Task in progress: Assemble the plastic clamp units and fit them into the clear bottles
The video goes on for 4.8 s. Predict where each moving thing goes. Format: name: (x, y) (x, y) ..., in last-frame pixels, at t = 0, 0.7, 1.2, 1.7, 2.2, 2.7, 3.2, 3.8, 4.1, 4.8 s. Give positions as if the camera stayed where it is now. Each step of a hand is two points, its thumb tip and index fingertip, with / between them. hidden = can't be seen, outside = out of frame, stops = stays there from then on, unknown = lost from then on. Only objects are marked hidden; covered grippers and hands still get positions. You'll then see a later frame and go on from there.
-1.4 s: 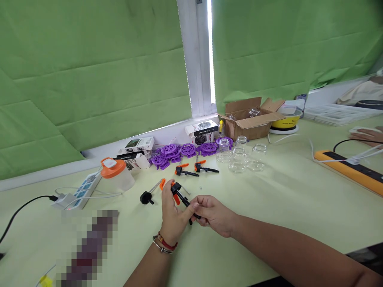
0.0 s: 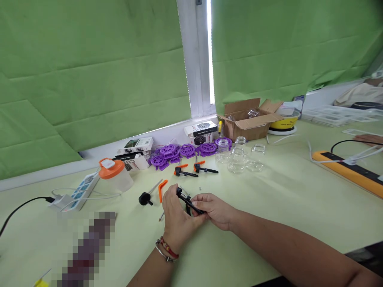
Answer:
tiny metal pin: (200, 188) (200, 188) (200, 188) (200, 188) (200, 188) (200, 188) (198, 188) (189, 200) (187, 200) hidden
left hand: (202, 210)/(178, 185) (205, 211)/(184, 186) (206, 211)/(184, 187) (202, 210)/(186, 189) (204, 211)/(186, 190) (201, 209)/(182, 189) (199, 211)/(180, 189) (201, 214)/(182, 190) (201, 214)/(183, 191) (199, 217)/(183, 194)
right hand: (192, 203)/(193, 208) (193, 201)/(195, 208) (194, 201)/(194, 208) (193, 202)/(194, 209) (194, 203)/(194, 209) (204, 188)/(200, 186) (201, 191)/(200, 192) (193, 201)/(194, 201) (190, 203)/(193, 201) (194, 206)/(187, 209)

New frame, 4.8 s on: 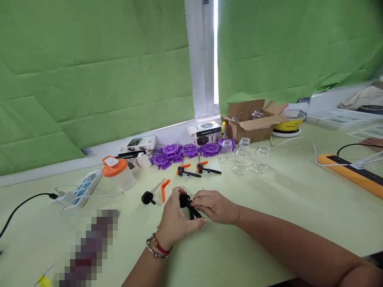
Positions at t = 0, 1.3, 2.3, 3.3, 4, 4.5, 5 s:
left hand: (203, 218)/(187, 194) (204, 230)/(192, 200) (205, 230)/(192, 204) (203, 226)/(191, 203) (205, 227)/(192, 204) (206, 226)/(192, 204) (209, 227)/(193, 205)
right hand: (198, 207)/(191, 209) (199, 210)/(196, 216) (195, 218)/(198, 215) (197, 214)/(197, 215) (200, 206)/(196, 212) stops

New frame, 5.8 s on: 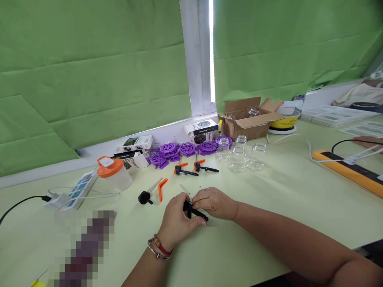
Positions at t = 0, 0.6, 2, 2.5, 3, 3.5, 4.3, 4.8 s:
right hand: (197, 205)/(194, 211) (200, 204)/(195, 212) (197, 206)/(195, 209) (193, 203)/(199, 211) (194, 203)/(201, 206) stops

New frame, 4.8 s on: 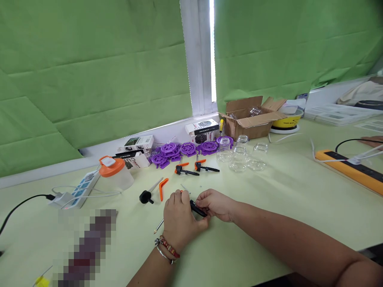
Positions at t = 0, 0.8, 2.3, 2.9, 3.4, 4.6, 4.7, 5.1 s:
black clamp unit with orange lever: (195, 207) (194, 207) (187, 208) (189, 212) (190, 212) (189, 209) (187, 207) (182, 199)
left hand: (204, 213)/(191, 201) (200, 213)/(190, 202) (201, 219)/(185, 204) (203, 223)/(188, 207) (204, 223)/(188, 207) (199, 217)/(186, 206) (198, 214)/(185, 204) (193, 204)/(178, 196)
right hand: (193, 205)/(200, 206) (192, 202)/(197, 205) (198, 209)/(193, 217) (197, 214)/(195, 218) (196, 217)/(197, 217) (196, 215)/(192, 211) (196, 213)/(192, 209) (196, 207)/(188, 197)

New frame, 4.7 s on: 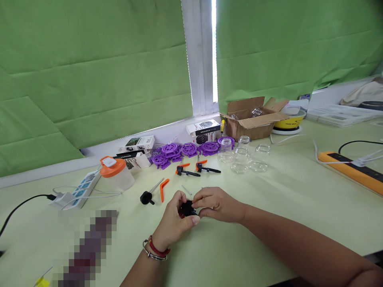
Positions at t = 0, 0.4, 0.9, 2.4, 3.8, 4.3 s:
black clamp unit with orange lever: (189, 209) (183, 200) (183, 198) (187, 200) (195, 159) (170, 174)
left hand: (199, 216)/(186, 205) (194, 205)/(179, 197) (196, 204)/(179, 196) (197, 208)/(184, 196) (175, 191)/(159, 178) (151, 196)/(143, 184)
right hand: (197, 215)/(193, 211) (197, 209)/(189, 198) (200, 206)/(192, 198) (192, 201)/(197, 212) (208, 167)/(204, 164) (180, 174)/(178, 176)

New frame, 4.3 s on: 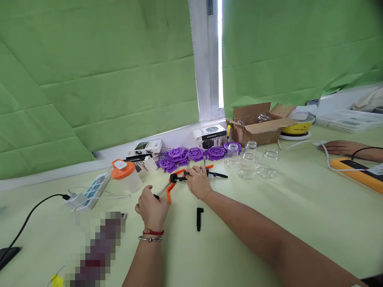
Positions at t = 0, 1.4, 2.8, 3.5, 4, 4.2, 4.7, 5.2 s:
black round clamp head with thin rod: (156, 197) (182, 195) (183, 195) (177, 193) (199, 202) (200, 203) (204, 207) (195, 202)
orange angled plastic lever: (169, 191) (205, 174) (193, 188) (186, 185) (208, 196) (209, 198) (215, 204) (192, 196)
small silver spring: (195, 194) (195, 194) (195, 194) (202, 190) (201, 189) (202, 191) (202, 195) hidden
left hand: (159, 198)/(152, 186) (185, 195)/(184, 189) (188, 194)/(183, 183) (182, 191)/(177, 182) (204, 204)/(199, 189) (206, 207)/(203, 192) (210, 210)/(206, 192) (202, 201)/(196, 187)
right hand: (187, 178)/(185, 179) (212, 180)/(209, 179) (209, 193)/(206, 193) (210, 193)/(210, 195) (208, 182)/(204, 186) (209, 184)/(205, 190) (201, 188)/(198, 190) (198, 195)/(194, 202)

